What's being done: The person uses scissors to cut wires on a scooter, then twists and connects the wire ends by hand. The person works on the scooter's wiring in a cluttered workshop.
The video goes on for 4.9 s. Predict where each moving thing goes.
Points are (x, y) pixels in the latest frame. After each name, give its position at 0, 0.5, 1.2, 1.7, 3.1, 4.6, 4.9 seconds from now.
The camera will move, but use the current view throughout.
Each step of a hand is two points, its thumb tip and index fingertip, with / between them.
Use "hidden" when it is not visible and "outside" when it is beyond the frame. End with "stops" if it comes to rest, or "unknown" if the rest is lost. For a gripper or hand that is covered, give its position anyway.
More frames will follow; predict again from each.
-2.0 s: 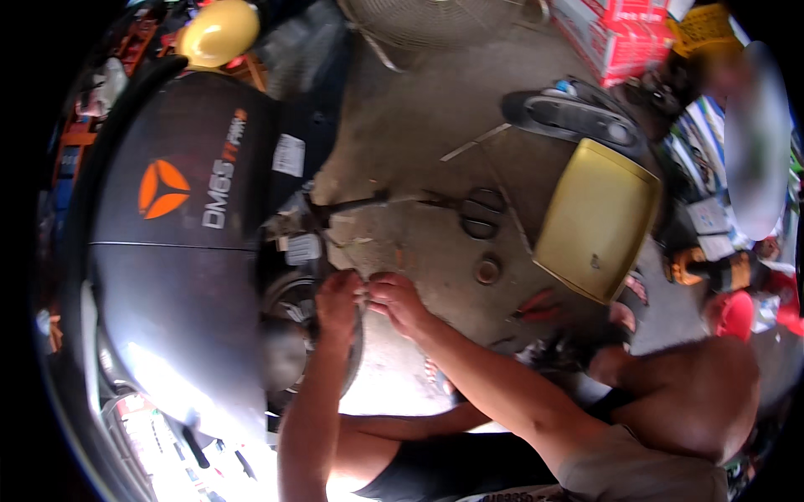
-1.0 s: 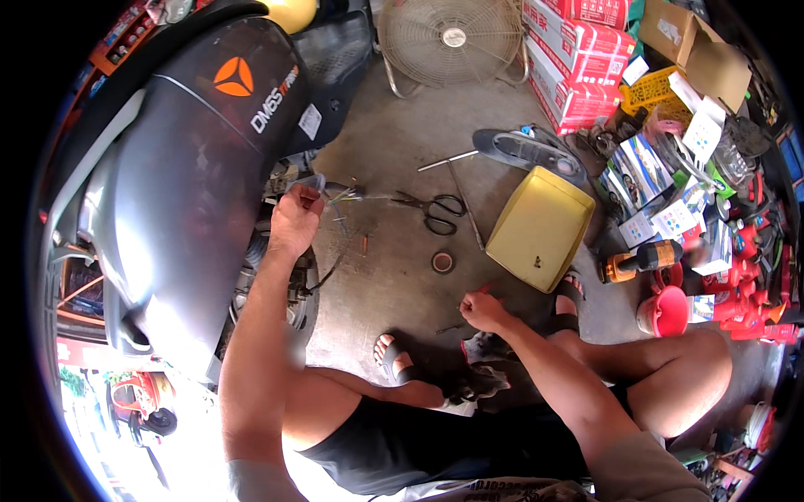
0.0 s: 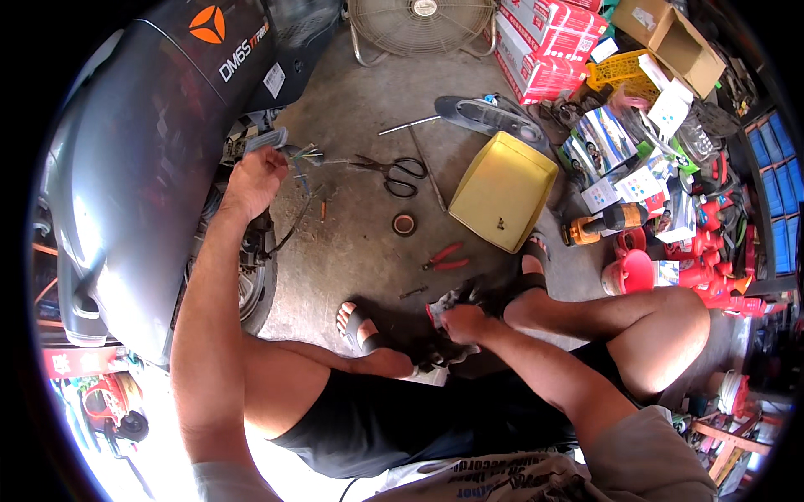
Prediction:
gray work glove with red cuff: (442, 350) (433, 304) (385, 252) (410, 225) (387, 221) (360, 145) (350, 127)
left hand: (282, 170)/(281, 165) (334, 208)/(337, 198) (380, 239)/(376, 235) (386, 220)/(373, 217) (371, 214)/(382, 220) (313, 202)/(305, 209) (314, 209)/(308, 208)
right hand: (453, 329)/(454, 324) (432, 293)/(428, 290) (407, 224)/(401, 224) (415, 219)/(419, 212) (375, 241)/(381, 228) (356, 192)/(354, 188) (347, 191)/(346, 185)

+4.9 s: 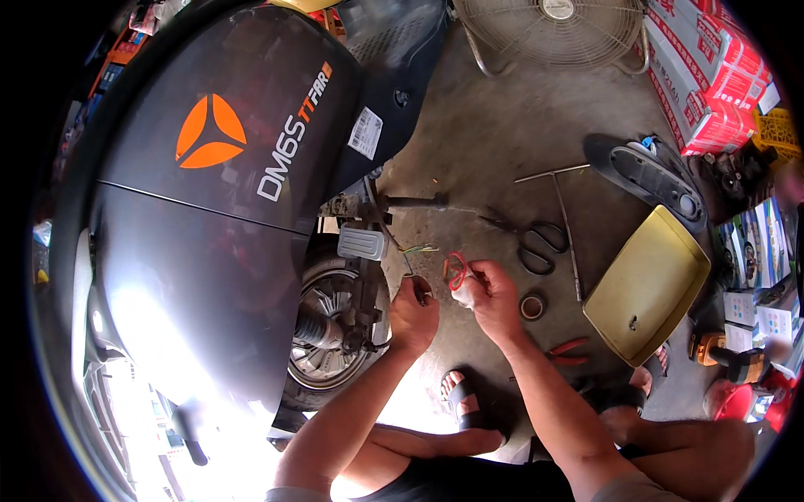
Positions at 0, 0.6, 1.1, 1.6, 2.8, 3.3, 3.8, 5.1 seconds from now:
gray work glove with red cuff: (464, 284) (399, 273) (382, 271) (407, 299) (500, 320) (484, 377) stops
left hand: (428, 292)/(422, 289) (422, 294)/(417, 291) (420, 297)/(417, 298) (421, 293)/(417, 293) (410, 287)/(406, 280) (405, 279)/(403, 269) (404, 277)/(404, 272) (406, 278)/(406, 277)
right hand: (468, 280)/(467, 272) (425, 282)/(426, 271) (423, 271)/(425, 274) (440, 261)/(434, 269) (495, 288)/(506, 292) (455, 291)/(454, 290) (447, 293)/(446, 292) (423, 268)/(423, 272)

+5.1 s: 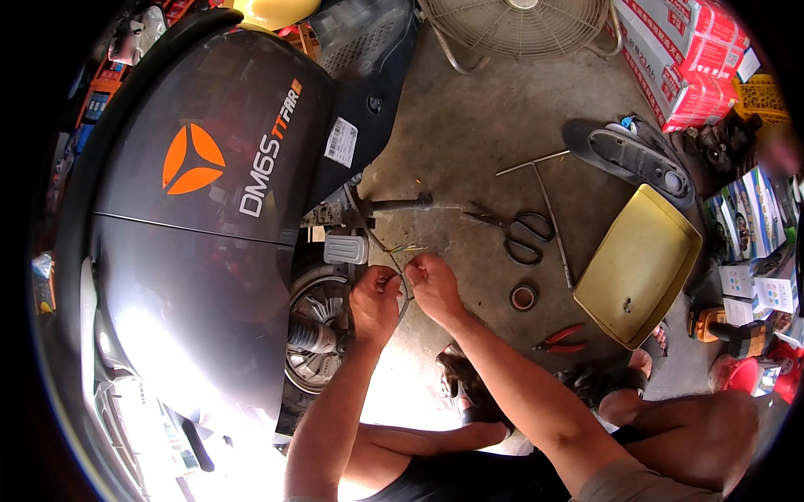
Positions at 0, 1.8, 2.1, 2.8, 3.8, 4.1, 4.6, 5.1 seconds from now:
right hand: (410, 267)/(411, 272) (406, 267)/(408, 269) (413, 270)/(412, 270) (406, 272)/(406, 269) (409, 273)/(402, 271) stops

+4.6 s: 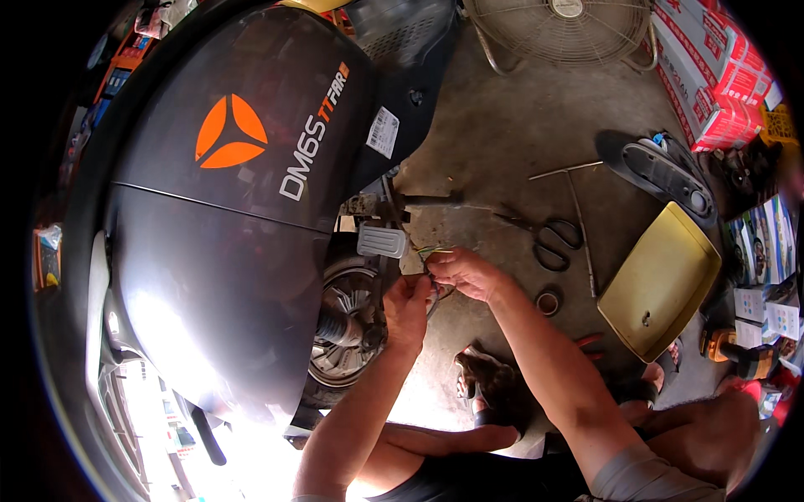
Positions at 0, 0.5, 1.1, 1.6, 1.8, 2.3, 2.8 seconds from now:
right hand: (430, 265)/(426, 271) (429, 267)/(430, 271) (427, 263)/(427, 270) (436, 263)/(434, 270) (440, 278)/(438, 277) (434, 280)/(435, 278) (432, 277)/(431, 277)

